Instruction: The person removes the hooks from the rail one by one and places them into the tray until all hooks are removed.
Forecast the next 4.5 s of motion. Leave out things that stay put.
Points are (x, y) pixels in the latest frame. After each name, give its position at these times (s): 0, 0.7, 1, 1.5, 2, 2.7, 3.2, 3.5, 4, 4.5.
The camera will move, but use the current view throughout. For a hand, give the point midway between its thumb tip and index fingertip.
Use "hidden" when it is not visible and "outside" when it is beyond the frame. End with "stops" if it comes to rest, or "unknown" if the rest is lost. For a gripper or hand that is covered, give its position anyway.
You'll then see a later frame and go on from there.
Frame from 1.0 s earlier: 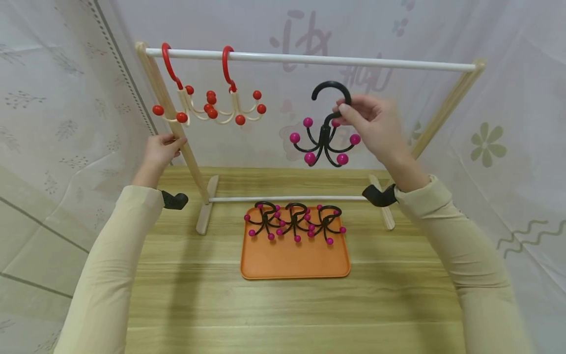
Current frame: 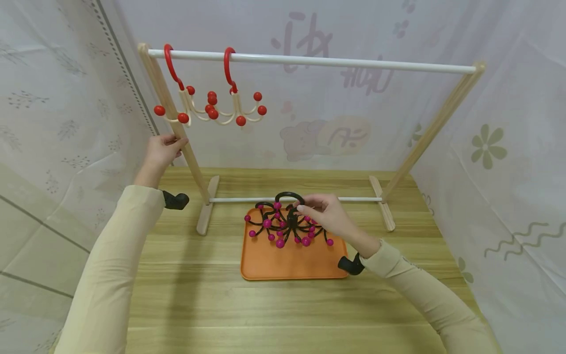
black multi-prong hook with magenta beads: (293, 218) (271, 239) (267, 246) stops
right hand: (291, 207) (268, 238) (262, 243) (261, 247) (263, 248) (264, 246) (273, 226) (276, 189) (278, 133) (261, 105)

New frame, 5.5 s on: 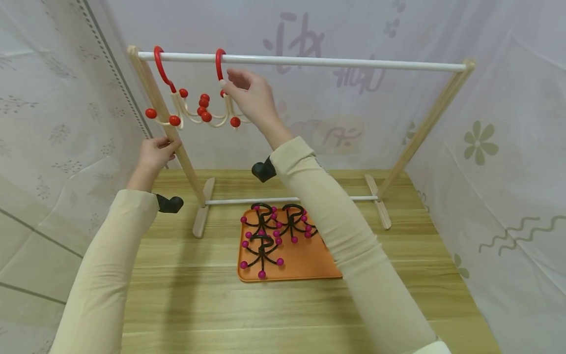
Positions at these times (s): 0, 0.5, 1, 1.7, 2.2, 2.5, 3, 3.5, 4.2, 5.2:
red and cream multi-prong hook: (228, 103) (228, 102) (232, 104) (240, 105) (245, 97) (253, 94) (261, 104) (271, 141) (283, 190) (296, 240)
right hand: (215, 75) (210, 71) (213, 74) (229, 70) (237, 59) (248, 56) (256, 68) (264, 108) (279, 165) (294, 228)

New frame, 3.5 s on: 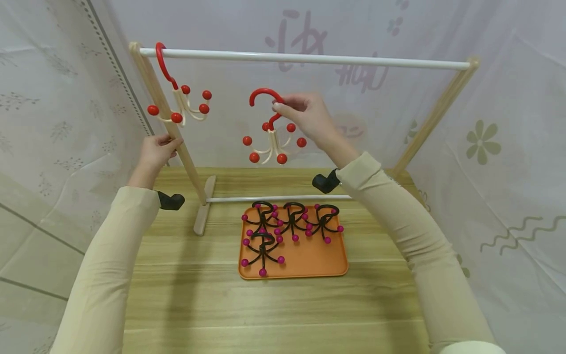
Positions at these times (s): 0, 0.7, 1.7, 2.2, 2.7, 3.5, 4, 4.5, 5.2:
red and cream multi-prong hook: (273, 139) (285, 188) (298, 238) (294, 244) (292, 248) stops
right hand: (266, 106) (281, 163) (295, 226) (293, 233) (291, 239) (292, 243) (299, 228) (292, 172) (254, 113)

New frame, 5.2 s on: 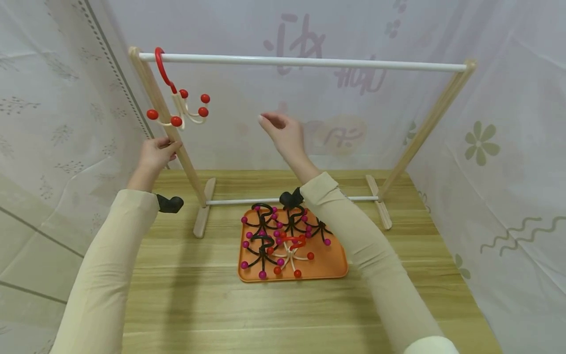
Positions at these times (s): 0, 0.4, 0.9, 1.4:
right hand: (252, 116) (234, 94) (199, 86) (184, 82)

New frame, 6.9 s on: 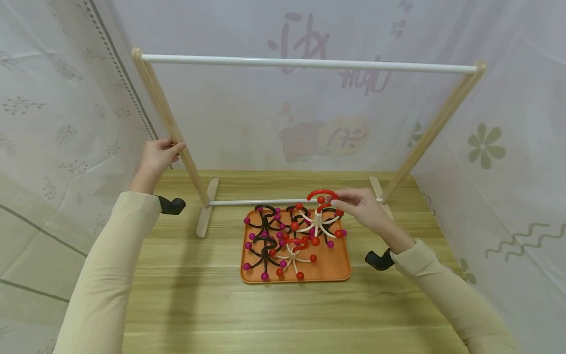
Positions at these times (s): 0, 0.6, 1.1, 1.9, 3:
red and cream multi-prong hook: (318, 218) (333, 240) (329, 254) stops
right hand: (324, 201) (342, 227) (335, 241) (333, 246) (337, 238)

